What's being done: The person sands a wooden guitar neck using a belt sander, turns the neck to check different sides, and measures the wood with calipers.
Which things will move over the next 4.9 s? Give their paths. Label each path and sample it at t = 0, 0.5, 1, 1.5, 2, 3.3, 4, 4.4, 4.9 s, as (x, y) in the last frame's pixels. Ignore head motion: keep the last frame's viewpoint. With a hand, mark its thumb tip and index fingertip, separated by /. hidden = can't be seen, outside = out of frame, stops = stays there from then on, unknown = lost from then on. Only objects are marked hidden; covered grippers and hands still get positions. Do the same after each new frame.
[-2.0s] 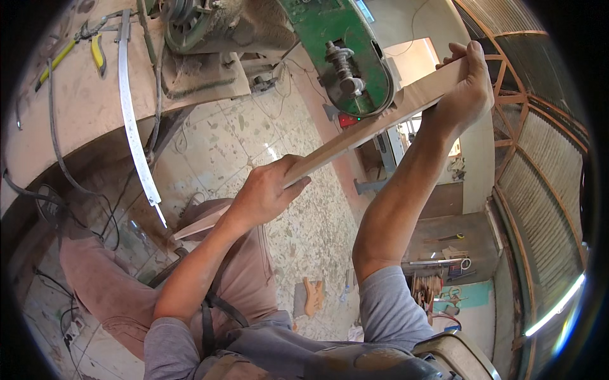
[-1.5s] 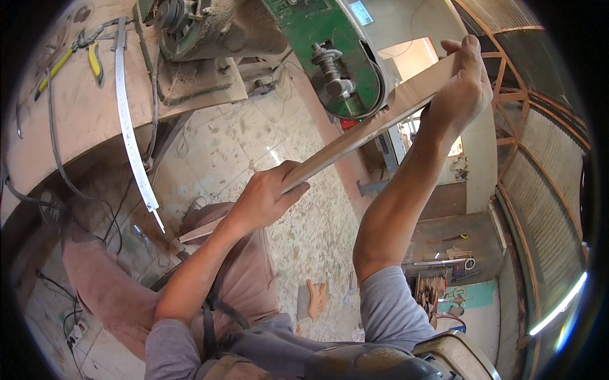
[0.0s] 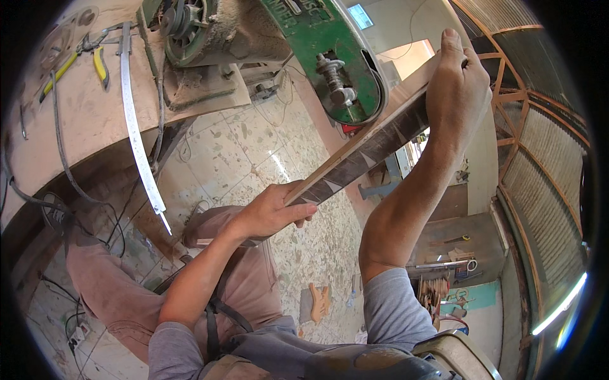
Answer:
left hand: (316, 208)/(314, 202) (317, 211)/(315, 215) (318, 218)/(322, 214) (320, 220)/(328, 217) (320, 205)/(317, 199) (296, 200)/(292, 168) (293, 199)/(291, 166) (295, 196)/(294, 166) (294, 193)/(292, 166)
right hand: (449, 35)/(454, 47) (440, 32)/(454, 51) (431, 25)/(440, 55) (425, 26)/(438, 55) (444, 23)/(438, 31) (505, 99)/(477, 75) (500, 104)/(474, 77) (499, 99)/(471, 65) (491, 87)/(463, 61)

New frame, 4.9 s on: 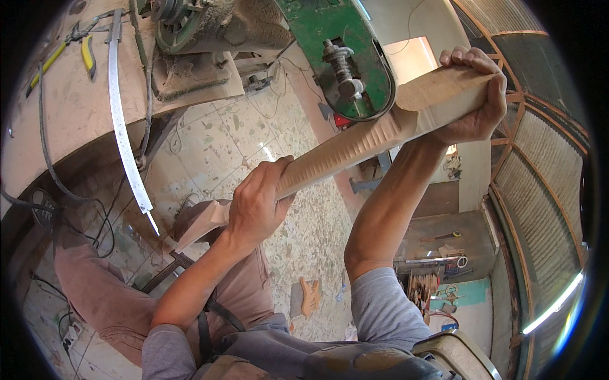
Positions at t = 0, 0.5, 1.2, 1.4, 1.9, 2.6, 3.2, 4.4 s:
left hand: (288, 189)/(287, 160) (290, 188)/(284, 158) (299, 186)/(290, 159) (300, 186)/(289, 160) (301, 189)/(288, 160) (307, 202)/(288, 160) (305, 206)/(292, 165) (296, 196)/(289, 172)
right hand: (500, 91)/(474, 62) (495, 82)/(466, 58) (479, 59)/(456, 49) (476, 55)/(455, 48) (468, 51)/(452, 45) (458, 50)/(453, 48) (451, 49)/(453, 56) (496, 90)/(475, 62)

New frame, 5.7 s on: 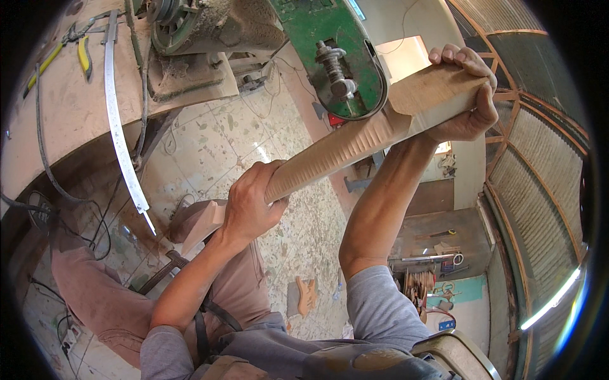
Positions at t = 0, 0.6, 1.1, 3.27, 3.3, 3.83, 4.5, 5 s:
left hand: (283, 191)/(281, 165) (285, 189)/(279, 160) (285, 188)/(279, 161) (295, 203)/(280, 160) (296, 203)/(281, 160) (296, 203)/(285, 166) (290, 200)/(284, 170) (295, 205)/(281, 174)
right hand: (487, 99)/(471, 67) (481, 91)/(465, 64) (471, 74)/(463, 66) (442, 53)/(444, 54) (442, 53)/(444, 54) (440, 47)/(443, 49) (486, 94)/(467, 60) (492, 112)/(478, 84)

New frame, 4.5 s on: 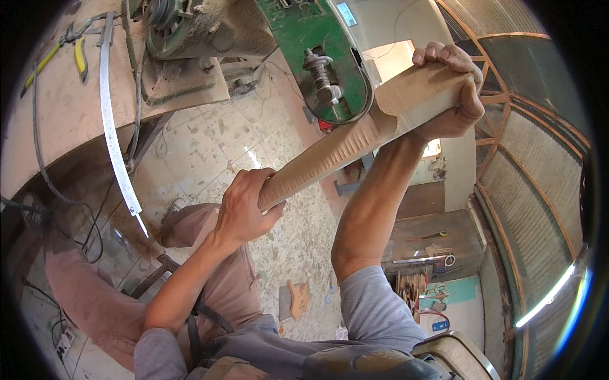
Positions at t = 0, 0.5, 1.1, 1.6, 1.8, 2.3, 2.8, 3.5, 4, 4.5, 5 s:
wooden guitar neck: (321, 159) (321, 164) (316, 163) (314, 160) (314, 159) (311, 158) (310, 158) (311, 158) (316, 162) (316, 158) (327, 191)
left hand: (280, 202)/(274, 173) (284, 208)/(271, 178) (279, 204)/(271, 176) (277, 200)/(272, 171) (278, 199)/(272, 168) (277, 198)/(269, 168) (279, 197)/(270, 168) (277, 199)/(267, 162) (281, 204)/(267, 165) (284, 206)/(274, 175) (282, 215)/(277, 195)
right hand: (472, 96)/(454, 63) (478, 114)/(464, 86) (475, 110)/(459, 76) (471, 101)/(454, 68) (472, 96)/(453, 64) (460, 83)/(454, 75) (452, 73)/(448, 67) (446, 64)/(429, 53) (435, 62)/(429, 62) (433, 54)/(426, 50) (476, 165)/(466, 141)

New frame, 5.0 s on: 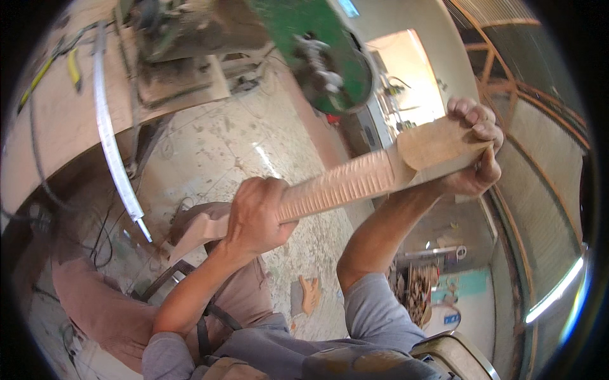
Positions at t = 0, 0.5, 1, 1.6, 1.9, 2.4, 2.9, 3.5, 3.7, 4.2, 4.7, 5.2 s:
wooden guitar neck: (333, 188) (320, 159) (314, 151) (313, 146) (311, 145) (311, 145) (311, 145) (317, 143) (316, 142) (316, 146) (326, 149) (329, 156)
left hand: (289, 212)/(283, 193) (283, 196)/(267, 169) (275, 188)/(264, 159) (274, 181)/(266, 152) (271, 179)/(263, 152) (271, 178)/(263, 154) (272, 179)/(263, 153) (272, 177)/(263, 160) (273, 176)/(264, 163) (282, 183)/(268, 168) (292, 202)/(283, 189) (286, 198)/(281, 176)
right hand: (490, 159)/(480, 132) (483, 107)/(462, 91) (489, 101)/(465, 89) (488, 97)/(462, 82) (486, 90)/(459, 79) (479, 77)/(463, 73) (475, 67)/(459, 61) (484, 83)/(451, 59) (481, 76)/(445, 52) (488, 69)/(441, 42) (475, 42)/(431, 47) (483, 59)/(442, 36)

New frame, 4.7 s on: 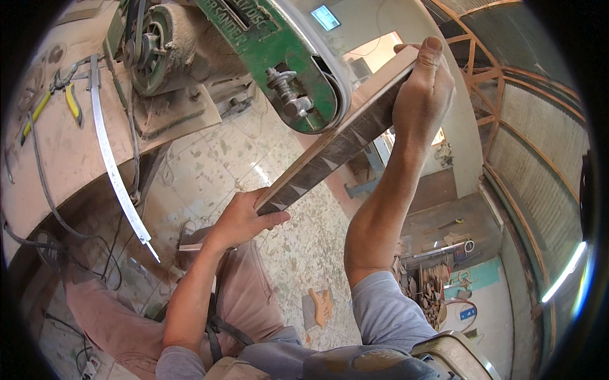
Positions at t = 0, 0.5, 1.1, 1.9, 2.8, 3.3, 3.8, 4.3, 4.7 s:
wooden guitar neck: (314, 164) (317, 170) (314, 170) (305, 180) (301, 168) (305, 173) (300, 171) (297, 172) (307, 176)
left hand: (289, 217)/(280, 206) (283, 214)/(276, 194) (279, 218)/(273, 187) (282, 213)/(273, 188) (282, 208)/(268, 192) (280, 214)/(266, 194) (277, 209)/(267, 188) (279, 207)/(266, 194) (287, 220)/(277, 220)
right hand: (437, 40)/(399, 53) (448, 54)/(406, 41) (455, 69)/(418, 39) (440, 79)/(414, 60) (426, 47)/(397, 46) (461, 84)/(428, 68) (450, 70)/(414, 51) (424, 45)/(399, 47) (414, 41)/(404, 52)

